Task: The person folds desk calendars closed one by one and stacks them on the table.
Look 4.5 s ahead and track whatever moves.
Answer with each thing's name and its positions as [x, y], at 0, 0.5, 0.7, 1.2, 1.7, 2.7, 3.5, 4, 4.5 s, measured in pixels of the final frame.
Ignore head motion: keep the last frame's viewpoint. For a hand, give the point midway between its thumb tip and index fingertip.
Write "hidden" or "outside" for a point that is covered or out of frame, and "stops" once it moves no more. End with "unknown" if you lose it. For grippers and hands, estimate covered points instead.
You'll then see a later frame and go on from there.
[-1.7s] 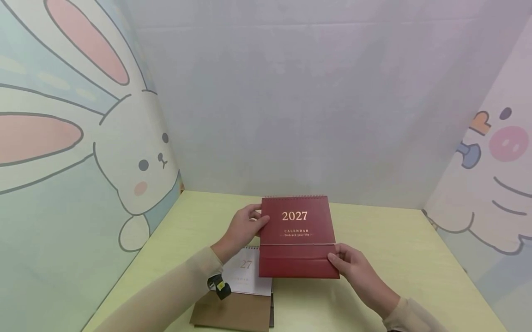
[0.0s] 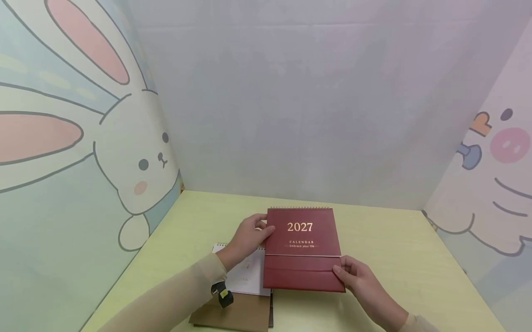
red 2027 desk calendar: [303, 248] [303, 251] [305, 253] [307, 257] [307, 261] [308, 265] [309, 269] [309, 271] [309, 274]
left hand: [273, 224] [275, 228] [275, 229] [278, 234] [278, 238] [279, 245] [281, 256] [282, 264] [283, 267]
right hand: [333, 274] [334, 277] [335, 278] [337, 282] [338, 285] [339, 288] [340, 290] [340, 294] [342, 301]

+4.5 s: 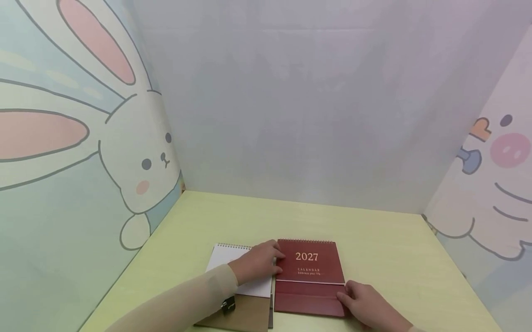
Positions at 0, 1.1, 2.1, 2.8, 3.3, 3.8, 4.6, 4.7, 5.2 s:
left hand: [284, 268] [289, 263] [308, 276] [309, 279] unknown
right hand: [342, 303] [337, 292] [310, 283] unknown

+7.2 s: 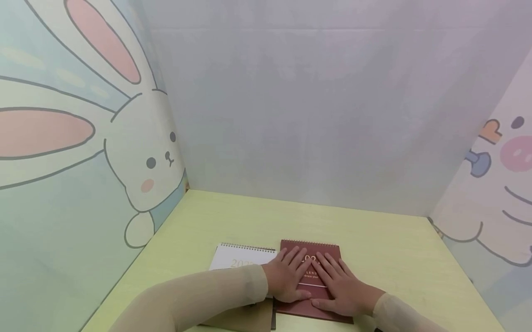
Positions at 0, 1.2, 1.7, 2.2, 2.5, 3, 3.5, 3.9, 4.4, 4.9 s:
red 2027 desk calendar: [313, 279] [314, 280] [314, 280] [313, 279] [314, 280] [314, 280] [315, 273] [317, 272] [318, 269] [314, 267]
left hand: [314, 282] [287, 244] [290, 252] [288, 247] [286, 248] [289, 253] [290, 250] [293, 246] [293, 238] [289, 236]
right hand: [313, 286] [340, 262] [338, 264] [339, 264] [339, 265] [338, 265] [345, 257] [350, 256] [353, 251] [350, 248]

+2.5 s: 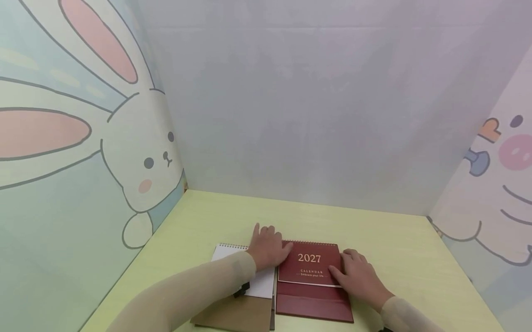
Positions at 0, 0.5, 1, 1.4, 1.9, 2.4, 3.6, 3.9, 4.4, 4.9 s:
red 2027 desk calendar: [313, 279] [313, 279] [313, 273] [315, 272] [317, 269] [313, 267] [295, 272] [288, 273] [279, 275] [270, 278]
left hand: [285, 248] [288, 253] [288, 250] [292, 246] [292, 238] [288, 236] [270, 242] [265, 243] [255, 245] [246, 250]
right hand: [338, 264] [337, 265] [343, 257] [349, 255] [351, 251] [349, 247] [327, 248] [318, 250] [307, 254] [297, 257]

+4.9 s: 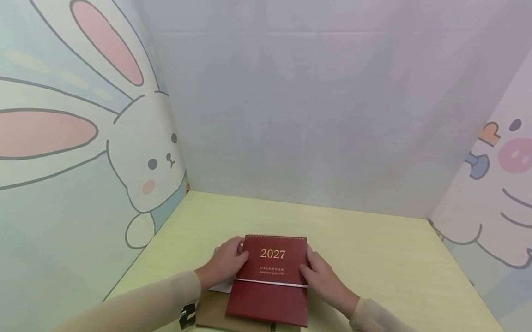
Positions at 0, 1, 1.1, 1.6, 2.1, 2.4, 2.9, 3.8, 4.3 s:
red 2027 desk calendar: [271, 279] [254, 280] [253, 280] [245, 281] [241, 284] [240, 286] [240, 286] [256, 277] hidden
white desk calendar with brown base: [221, 295] [221, 295] [221, 295] [221, 295] [221, 295] [221, 295] [221, 295] [244, 318] hidden
left hand: [248, 251] [236, 249] [235, 249] [229, 253] [225, 258] [224, 260] [223, 265] [238, 256] unknown
right hand: [298, 258] [281, 263] [279, 263] [268, 267] [263, 274] [263, 275] [264, 273] [284, 264] unknown

